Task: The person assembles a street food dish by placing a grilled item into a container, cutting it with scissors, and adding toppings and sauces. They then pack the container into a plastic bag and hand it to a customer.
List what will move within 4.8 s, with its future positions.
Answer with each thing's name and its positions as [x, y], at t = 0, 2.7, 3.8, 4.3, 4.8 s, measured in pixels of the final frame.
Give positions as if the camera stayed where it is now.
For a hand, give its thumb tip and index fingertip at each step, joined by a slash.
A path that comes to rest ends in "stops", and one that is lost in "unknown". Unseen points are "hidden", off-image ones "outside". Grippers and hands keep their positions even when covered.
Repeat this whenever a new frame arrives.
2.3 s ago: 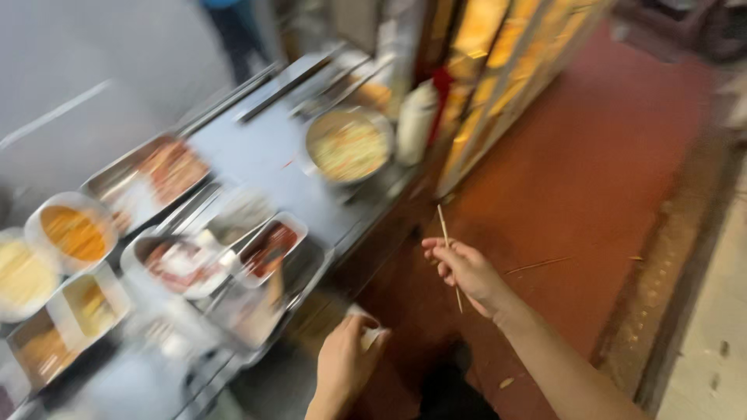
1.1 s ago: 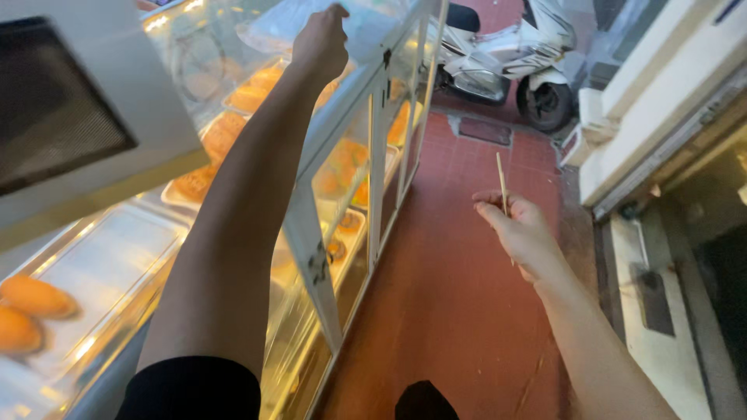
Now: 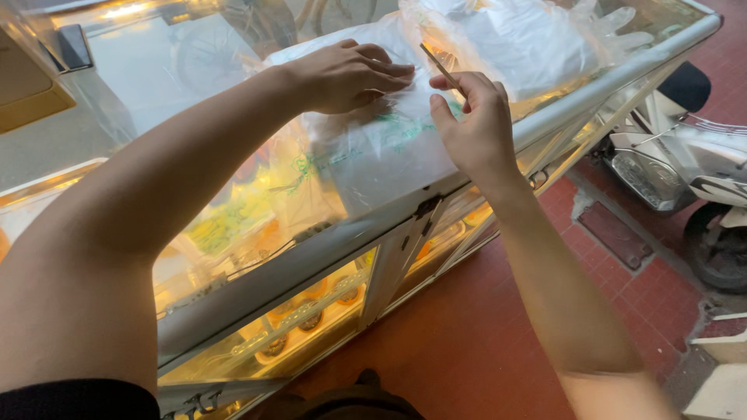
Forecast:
thin wooden skewers: [442, 69] [456, 13] hidden hidden hidden
clear plastic carrier bag: hidden [417, 24] [381, 50] [405, 14] [428, 6]
pack of plastic bags with green print: [362, 123] [366, 112] [356, 115] [360, 117] [311, 127]
left hand: [378, 98]/[405, 84] outside unknown
right hand: [432, 100]/[434, 86] [418, 41]/[438, 32] [385, 59]/[393, 53] [394, 24]/[400, 11] [421, 36]/[445, 43]

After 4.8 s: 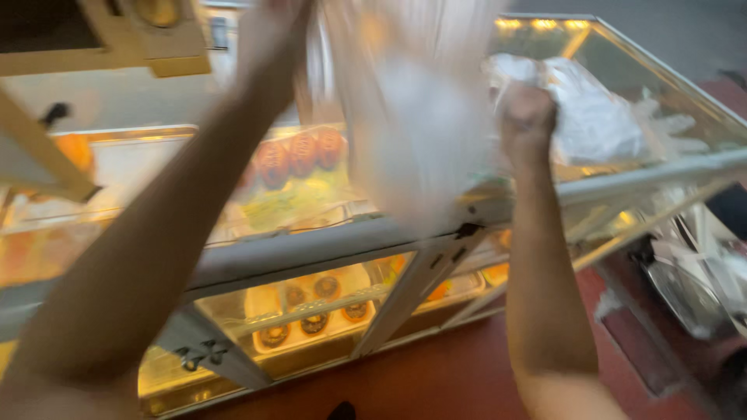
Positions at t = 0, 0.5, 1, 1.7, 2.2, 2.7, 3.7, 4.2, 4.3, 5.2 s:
clear plastic carrier bag: [508, 76] outside outside hidden outside outside outside stops
pack of plastic bags with green print: [414, 128] [152, 314] hidden hidden hidden hidden hidden hidden hidden hidden
left hand: outside/[308, 24] outside unknown
right hand: [496, 97]/[516, 109] outside outside outside outside outside outside outside outside outside

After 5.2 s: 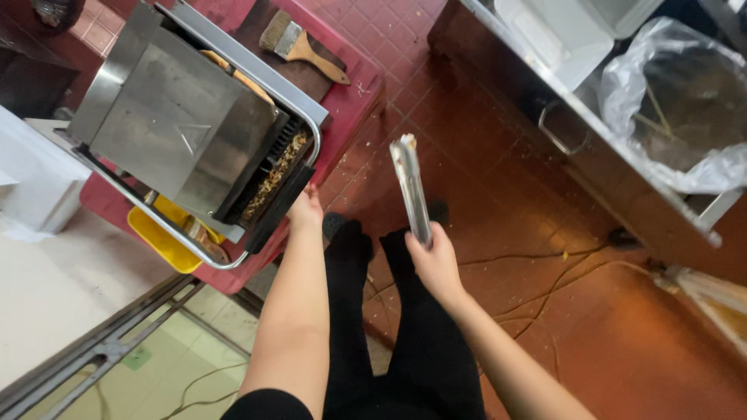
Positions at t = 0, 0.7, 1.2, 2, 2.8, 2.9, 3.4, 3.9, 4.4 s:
metal tongs: [412, 192] [409, 197] [345, 191] [340, 135] [327, 163] [309, 150] [333, 159] [653, 210] outside
steel grill press lid with black handle: [175, 128] [180, 132] [158, 143] [25, 58] [27, 63] [27, 63] [37, 69] [212, 112] [525, 30]
grilled flat bread roll: [239, 77] [239, 77] [239, 77] [239, 77] [239, 77] [226, 86] [265, 90] outside outside
left hand: [290, 165]/[287, 161] [283, 171]/[289, 160] [312, 208]/[279, 184] outside outside outside [117, 120]/[71, 115] [315, 193]/[298, 178] outside
right hand: [407, 232]/[412, 234] [418, 236]/[427, 220] [361, 211]/[361, 193] [358, 152]/[364, 134] [353, 184]/[354, 176] [337, 172]/[337, 167] [366, 192]/[358, 182] [626, 272]/[613, 239] [744, 176]/outside

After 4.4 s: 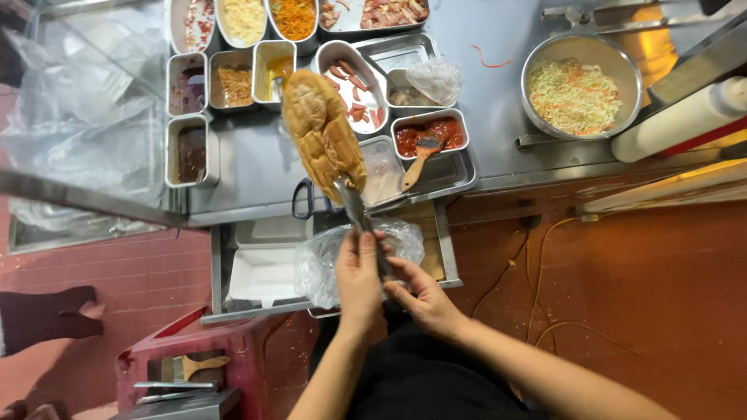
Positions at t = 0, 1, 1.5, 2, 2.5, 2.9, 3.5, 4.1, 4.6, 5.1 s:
metal tongs: [364, 228] [307, 229] [313, 212] [309, 221] [312, 215] [318, 209] [323, 195] [288, 231] [175, 326] [231, 289]
grilled flat bread roll: [323, 134] [351, 183] [359, 175] [350, 183] [358, 178] [366, 175] [367, 166] [342, 187] [242, 293] [287, 267]
wooden-handled sauce brush: [419, 162] [454, 142] [472, 144] [467, 125] [456, 114] [475, 115] [466, 144] [411, 145] [279, 269] [320, 255]
left hand: [363, 237]/[372, 231] [300, 244]/[302, 230] [304, 225]/[308, 215] [296, 235]/[301, 224] [304, 229]/[306, 217] [310, 220]/[310, 208] [312, 207]/[315, 199] [277, 242]/[288, 232] [164, 337]/[178, 331] [230, 293]/[238, 300]
right hand: [390, 284]/[382, 259] [465, 134]/[456, 142] [505, 142]/[494, 147] [475, 116]/[464, 124] [457, 114]/[456, 116] [473, 113]/[472, 135] [499, 137]/[490, 143] [442, 131]/[428, 137] [309, 255]/[302, 256] [345, 240]/[339, 241]

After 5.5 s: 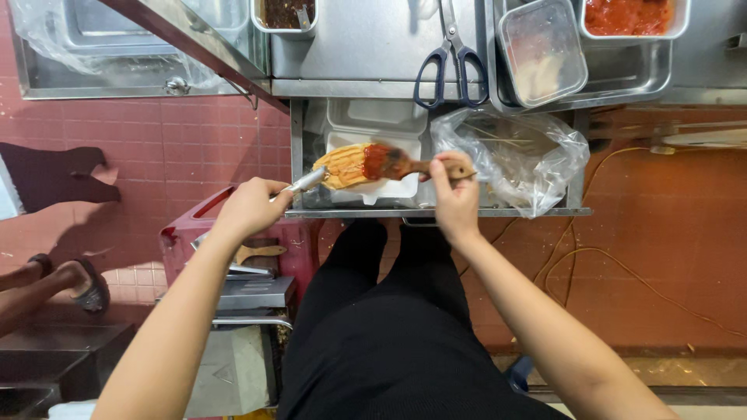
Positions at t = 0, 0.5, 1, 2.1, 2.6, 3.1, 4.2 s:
metal tongs: [294, 187] [288, 191] [289, 194] [254, 137] [254, 133] [250, 151] [243, 158]
wooden-handled sauce brush: [423, 168] [413, 164] [426, 167] [454, 158] [416, 167] [385, 178] [395, 178]
left hand: [293, 193]/[294, 188] [287, 195]/[287, 189] [288, 201]/[286, 194] [291, 160]/[308, 143] [285, 163]/[307, 145] [283, 174]/[307, 153] [277, 180]/[299, 159]
right hand: [434, 163]/[434, 157] [422, 162]/[424, 158] [442, 156]/[443, 154] [482, 149]/[478, 147] [436, 152]/[434, 150] [387, 190]/[386, 183] [424, 169]/[416, 168]

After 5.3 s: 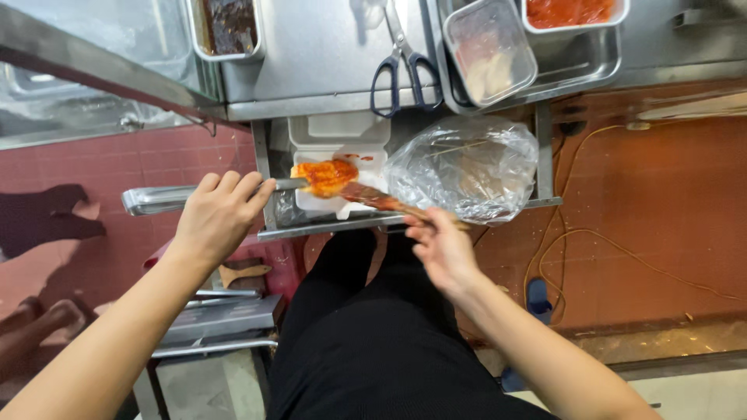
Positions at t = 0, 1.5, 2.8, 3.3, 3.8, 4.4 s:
metal tongs: [210, 194] [222, 229] [226, 250] [230, 245] [212, 245] [268, 254]
grilled flat bread roll: [326, 177] [325, 181] [302, 171] [311, 179] [303, 184] [324, 182]
wooden-handled sauce brush: [399, 207] [588, 36] stops
scissors with dark blue handles: [402, 58] [408, 60] [358, 228] [360, 230] [369, 222] [363, 227]
left hand: [251, 205]/[268, 179] [259, 220]/[261, 202] [238, 232]/[247, 224] [242, 233]/[251, 224] [223, 230]/[240, 227] [275, 245]/[284, 232]
right hand: [431, 208]/[426, 211] [402, 88]/[429, 70] [363, 209]/[345, 239] [352, 217]/[348, 237] [367, 214]/[360, 237] [364, 211]/[352, 238]

